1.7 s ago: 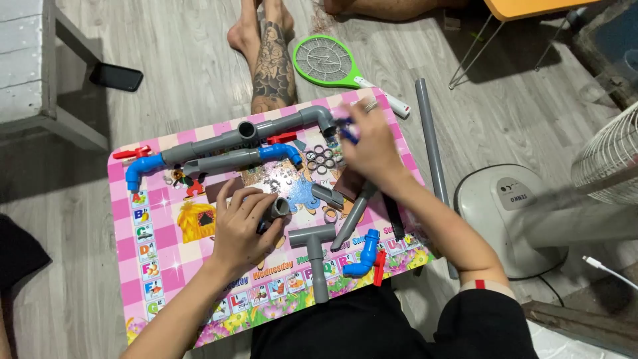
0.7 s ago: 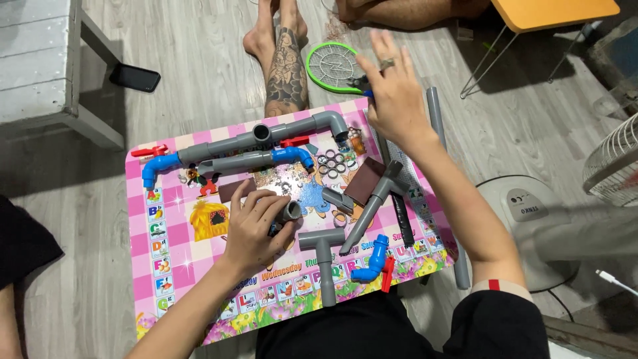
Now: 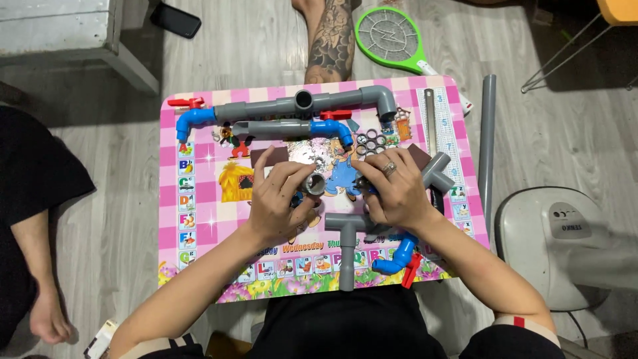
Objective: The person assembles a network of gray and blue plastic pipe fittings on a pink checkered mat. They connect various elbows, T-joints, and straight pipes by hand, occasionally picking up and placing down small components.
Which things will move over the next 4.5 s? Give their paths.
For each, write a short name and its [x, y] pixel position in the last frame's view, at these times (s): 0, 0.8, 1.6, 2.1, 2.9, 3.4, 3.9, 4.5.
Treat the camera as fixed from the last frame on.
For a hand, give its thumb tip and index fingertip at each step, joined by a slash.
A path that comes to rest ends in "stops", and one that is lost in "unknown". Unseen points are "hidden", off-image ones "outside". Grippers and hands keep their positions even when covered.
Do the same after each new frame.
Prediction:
blue-handled utility knife: [364, 185] [348, 187] stops
right hand: [364, 185]/[349, 158] [346, 190]/[339, 166] stops

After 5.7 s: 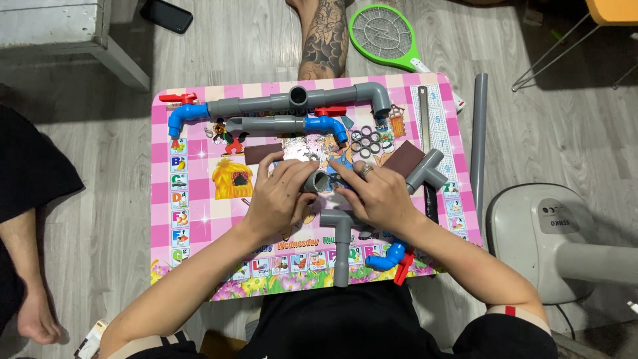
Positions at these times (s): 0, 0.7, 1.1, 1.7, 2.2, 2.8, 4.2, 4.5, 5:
blue-handled utility knife: [343, 182] [345, 183] [345, 183] [345, 185] [345, 185] [369, 169] [368, 185] [368, 185] [356, 177]
right hand: [338, 189]/[332, 163] [340, 189]/[331, 160] [341, 188]/[331, 156] [339, 191]/[332, 162] [340, 191]/[334, 164] [358, 170]/[356, 139] [373, 187]/[356, 158] [374, 188]/[356, 160] [359, 183]/[346, 155]

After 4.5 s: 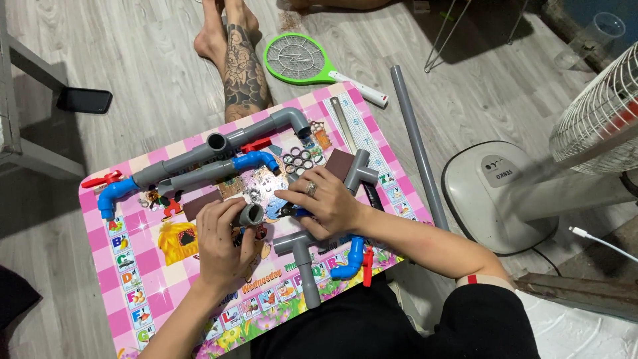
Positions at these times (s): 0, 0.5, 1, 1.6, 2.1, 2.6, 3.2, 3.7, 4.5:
short gray PVC pipe fitting: [248, 216] [246, 218] [251, 222] [255, 224] [253, 225] stops
blue-handled utility knife: [293, 210] [284, 205] [281, 212] [281, 217] [280, 217] [278, 218] [282, 214] stops
left hand: [253, 226]/[243, 200] [254, 224]/[244, 202] [255, 227]/[251, 201] [257, 231]/[254, 201] [256, 234]/[252, 203] [249, 244]/[255, 210] [260, 237]/[250, 206] stops
right hand: [299, 211]/[275, 191] [288, 211]/[268, 189] [279, 214]/[260, 198] [281, 216]/[261, 201] [277, 220]/[264, 202] [279, 222]/[265, 206] [282, 221]/[269, 200] stops

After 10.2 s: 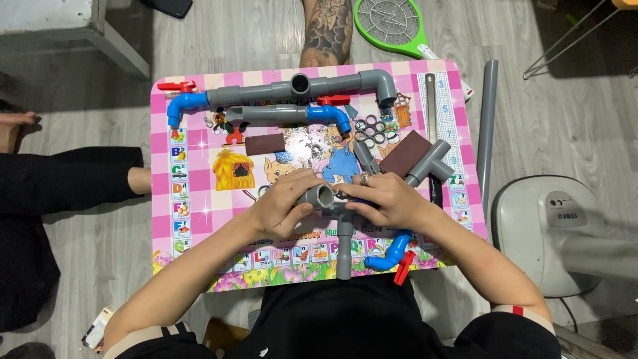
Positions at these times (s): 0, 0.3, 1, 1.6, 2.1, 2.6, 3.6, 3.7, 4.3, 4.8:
short gray PVC pipe fitting: [318, 196] [318, 197] [320, 192] [315, 178] [310, 187] [303, 190] hidden hidden hidden hidden
blue-handled utility knife: [354, 198] [357, 198] [364, 192] [355, 176] [354, 175] [365, 163] [345, 193] stops
left hand: [310, 205]/[333, 185] [312, 208]/[336, 181] [318, 206]/[330, 171] [321, 190]/[322, 159] [322, 192]/[315, 172] [308, 189]/[321, 176] [332, 187]/[344, 181] [332, 188]/[342, 185] [328, 188]/[335, 187] [328, 187]/[334, 188]
right hand: [350, 202]/[339, 187] [347, 203]/[336, 186] [360, 192]/[342, 185] [355, 181]/[349, 163] [355, 181]/[350, 162] [363, 169]/[359, 149] [346, 197]/[340, 179] stops

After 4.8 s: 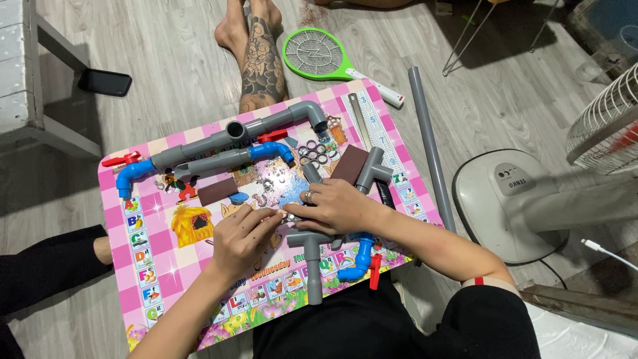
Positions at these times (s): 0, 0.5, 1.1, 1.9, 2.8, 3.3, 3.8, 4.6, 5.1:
short gray PVC pipe fitting: hidden hidden hidden hidden [252, 227] [260, 216] [267, 205] stops
blue-handled utility knife: [294, 218] [293, 217] [297, 213] [298, 210] [299, 204] stops
left hand: [275, 216]/[281, 215] [271, 210]/[275, 210] [268, 207]/[268, 215] [258, 224]/[262, 197] [274, 212]/[261, 190] [265, 213]/[254, 207] [270, 211]/[266, 194] [273, 212]/[268, 203] [273, 209]/[266, 205]
right hand: [296, 223]/[287, 208] [297, 222]/[288, 206] [299, 220]/[287, 203] [298, 217]/[289, 199] [299, 212]/[289, 194] stops

